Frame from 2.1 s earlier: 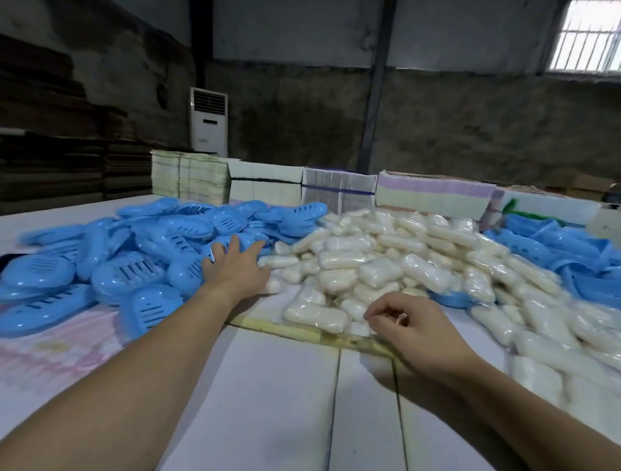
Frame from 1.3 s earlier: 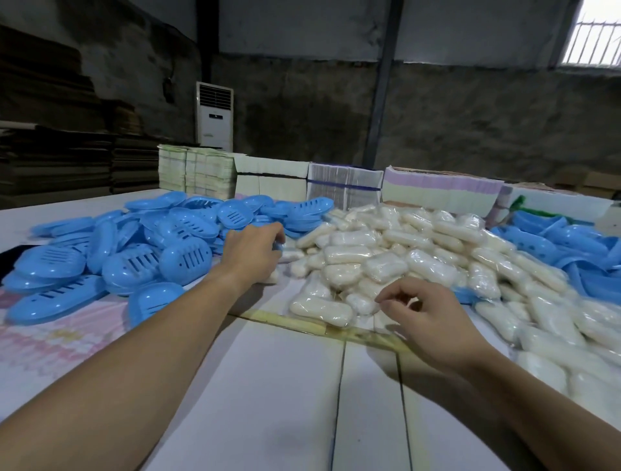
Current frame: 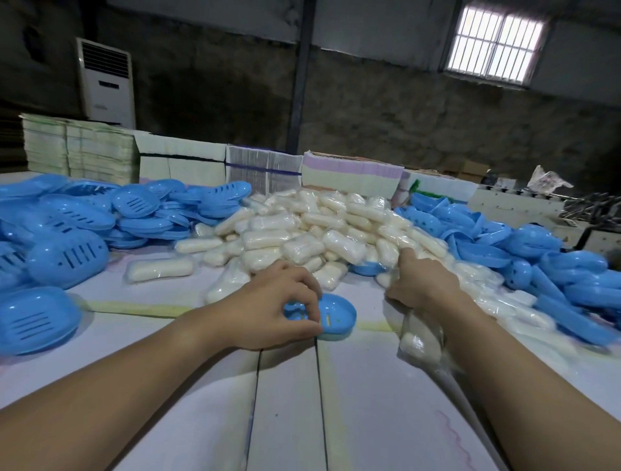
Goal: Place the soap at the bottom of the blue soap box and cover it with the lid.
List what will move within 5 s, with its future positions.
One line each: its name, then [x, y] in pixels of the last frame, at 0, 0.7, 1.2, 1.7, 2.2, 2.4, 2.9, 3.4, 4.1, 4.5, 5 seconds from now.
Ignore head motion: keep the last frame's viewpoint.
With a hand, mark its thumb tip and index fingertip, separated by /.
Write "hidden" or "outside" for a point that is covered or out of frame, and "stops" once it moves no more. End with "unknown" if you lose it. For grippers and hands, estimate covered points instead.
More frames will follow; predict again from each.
blue slotted soap box base: [325, 315] [325, 322] [323, 322] [321, 321] [322, 320] [321, 320] [324, 320] [323, 320] [330, 318] [339, 319] [348, 331]
wrapped white soap bar: [388, 281] [319, 308] [318, 308] [317, 307] [321, 307] [321, 307] [322, 307] [321, 306] [324, 307] [327, 309] [336, 319]
blue slotted soap box base: [367, 268] [367, 268] [367, 268] [367, 268] [367, 268] [363, 267] [373, 254] [339, 257] [339, 277] stops
blue soap box lid with heart holes: [574, 320] [574, 320] [574, 320] [574, 320] [574, 320] [574, 320] [574, 320] [574, 320] [574, 320] outside [446, 236]
left hand: [322, 327]/[322, 322] [316, 337]/[307, 282] [311, 333]/[303, 290] [310, 332]/[301, 292] [313, 330]/[305, 290] [314, 329]/[306, 290] [314, 330]/[307, 290] [314, 332]/[304, 279] [314, 333]/[308, 284] [319, 340]/[308, 284] [317, 354]/[324, 285]
right hand: [396, 295]/[404, 263] [332, 311]/[316, 289] [344, 313]/[334, 296] [348, 312]/[333, 294] [371, 277]/[371, 258] [374, 275]/[372, 264] [373, 250]/[384, 250] [366, 243]/[374, 260] [419, 238]/[417, 251] [549, 312]/[548, 307] [433, 230]/[417, 198]

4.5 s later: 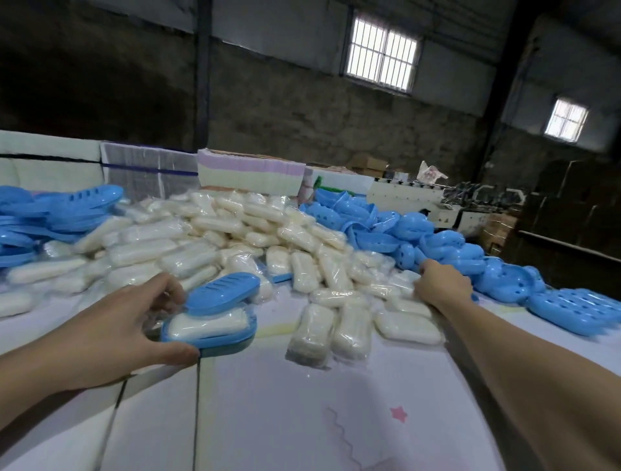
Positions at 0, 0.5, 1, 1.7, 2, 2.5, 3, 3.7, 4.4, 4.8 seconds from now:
blue slotted soap box base: [212, 336] [215, 349] [214, 344] [175, 340] [173, 343] [177, 345] [171, 342] [194, 344] [214, 345] [212, 319]
wrapped white soap bar: [208, 324] [214, 334] [212, 331] [182, 329] [181, 329] hidden hidden hidden hidden hidden
blue soap box lid with heart holes: [470, 294] [309, 231] [177, 297] [195, 347] [195, 339] [177, 335] [174, 335] [171, 336] [178, 335] [172, 316]
left hand: [197, 363]/[189, 298] [192, 380]/[203, 297] [196, 363]/[190, 296] [199, 356]/[194, 290] [200, 355]/[195, 290] [199, 365]/[199, 295] [199, 362]/[210, 294] [203, 358]/[204, 294] [194, 349]/[208, 302] [201, 328]/[202, 285]
right hand: [425, 285]/[424, 281] [320, 224]/[302, 193] [249, 265]/[234, 243] [208, 338]/[196, 310] [224, 357]/[203, 294] [206, 349]/[189, 297] [197, 357]/[188, 297] [197, 349]/[193, 292] [211, 357]/[197, 291] [207, 328]/[193, 287]

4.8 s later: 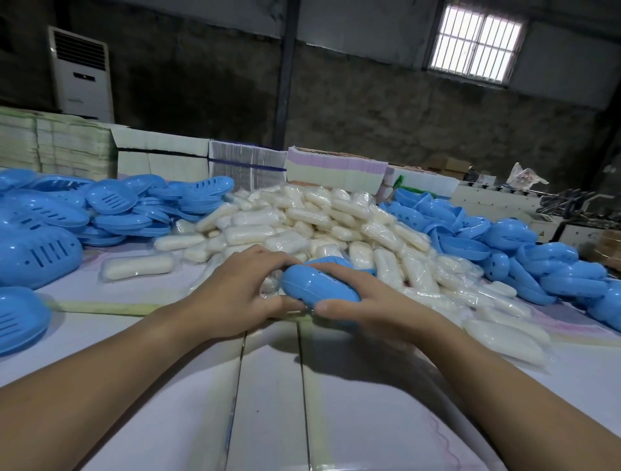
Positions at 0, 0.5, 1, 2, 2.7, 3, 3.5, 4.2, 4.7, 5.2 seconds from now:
blue slotted soap box base: [315, 299] [460, 260] hidden hidden hidden hidden hidden hidden hidden hidden
blue soap box lid with heart holes: [319, 286] [467, 251] [564, 294] outside hidden hidden hidden hidden hidden hidden
blue slotted soap box base: [37, 256] [37, 256] [37, 256] [37, 256] [37, 256] [4, 260] [161, 210] [296, 327] [312, 325] [314, 327]
wrapped white soap bar: [388, 267] [388, 267] [388, 267] [388, 267] [388, 267] [388, 267] [388, 267] [384, 259] [383, 272] [360, 245]
left hand: [308, 305]/[306, 269] [295, 283]/[289, 253] unknown
right hand: [315, 306]/[300, 269] [459, 259]/[455, 234] unknown

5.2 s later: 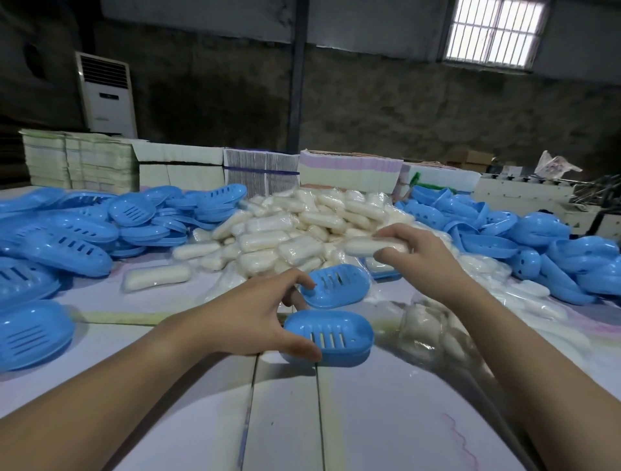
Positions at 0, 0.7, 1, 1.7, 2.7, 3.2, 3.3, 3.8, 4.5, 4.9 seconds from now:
blue slotted soap box base: [328, 335] [324, 345] [323, 347] [325, 348] [324, 345] [324, 346] [328, 343] [338, 334] [348, 331] [330, 340]
wrapped white soap bar: [375, 247] [324, 322] [327, 329] [322, 330] [320, 327] [321, 327] [323, 325] [327, 325] [333, 324] [326, 327]
blue soap box lid with heart holes: [488, 246] [488, 246] [488, 246] [488, 246] [488, 246] [488, 246] [488, 246] [497, 240] [472, 235] [357, 244]
left hand: [320, 352]/[319, 288] [315, 351]/[312, 316] [316, 352]/[312, 318] [314, 351]/[313, 317] [314, 352]/[315, 311] [316, 352]/[317, 309] [316, 352]/[318, 311] [311, 358]/[326, 297] [315, 362]/[334, 285] [317, 353]/[320, 298]
right hand: [375, 252]/[370, 239] [331, 336]/[307, 312] [366, 332]/[340, 302] [351, 335]/[335, 312] [350, 331]/[336, 302] [347, 337]/[330, 311] [351, 332]/[334, 307] [474, 253]/[463, 252] [476, 230]/[465, 221] [377, 233]/[372, 197]

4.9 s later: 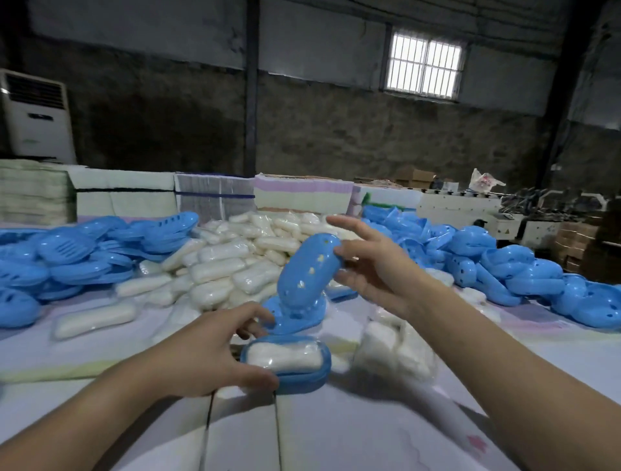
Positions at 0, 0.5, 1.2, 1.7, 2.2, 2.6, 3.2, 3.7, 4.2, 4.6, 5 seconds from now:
blue slotted soap box base: [286, 371] [290, 371] [285, 374] [285, 364] [282, 373] [284, 367] [287, 365] [284, 361] [282, 358] [280, 355] [279, 346]
blue soap box lid with heart holes: [310, 271] [296, 319] [278, 350] [278, 344] [278, 348] [277, 347] [278, 346] [275, 352] [279, 353] [275, 341] [274, 331]
left hand: [277, 384]/[279, 326] [279, 382]/[276, 306] [272, 381]/[279, 324] [269, 367]/[280, 319] [272, 377]/[281, 317] [270, 371]/[281, 315] [268, 367]/[277, 315] [282, 359]/[290, 319] [287, 368]/[290, 321] [273, 373]/[280, 317] [274, 359]/[272, 321]
right hand: [330, 257]/[322, 223] [309, 332]/[300, 294] [294, 372]/[270, 317] [298, 369]/[272, 319] [289, 367]/[267, 320] [288, 359]/[268, 312] [304, 378]/[280, 309] [300, 370]/[278, 311] [301, 378]/[272, 305] [297, 358]/[282, 309] [294, 362]/[281, 321]

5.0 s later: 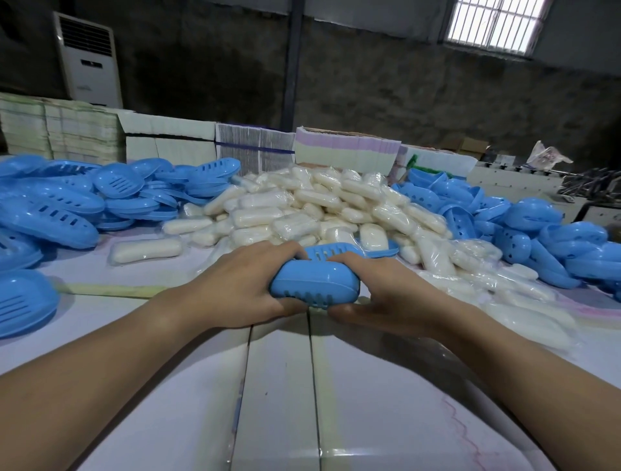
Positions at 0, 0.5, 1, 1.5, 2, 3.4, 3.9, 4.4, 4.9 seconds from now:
blue slotted soap box base: [314, 293] [311, 289] [311, 299] hidden hidden [336, 291] [469, 256] hidden hidden
blue soap box lid with heart holes: [314, 275] [312, 269] [306, 281] [310, 272] [314, 273] [336, 277] [475, 242] hidden hidden
left hand: [309, 305]/[309, 269] [307, 304]/[308, 268] [318, 306]/[330, 268] [331, 310]/[322, 258] [337, 306]/[324, 259] [303, 295]/[312, 259] [308, 284]/[319, 251] unknown
right hand: [328, 310]/[318, 269] [324, 303]/[318, 268] [323, 308]/[315, 263] [325, 295]/[319, 249] [330, 301]/[322, 258] [326, 268]/[325, 245] [468, 262]/[472, 222] unknown

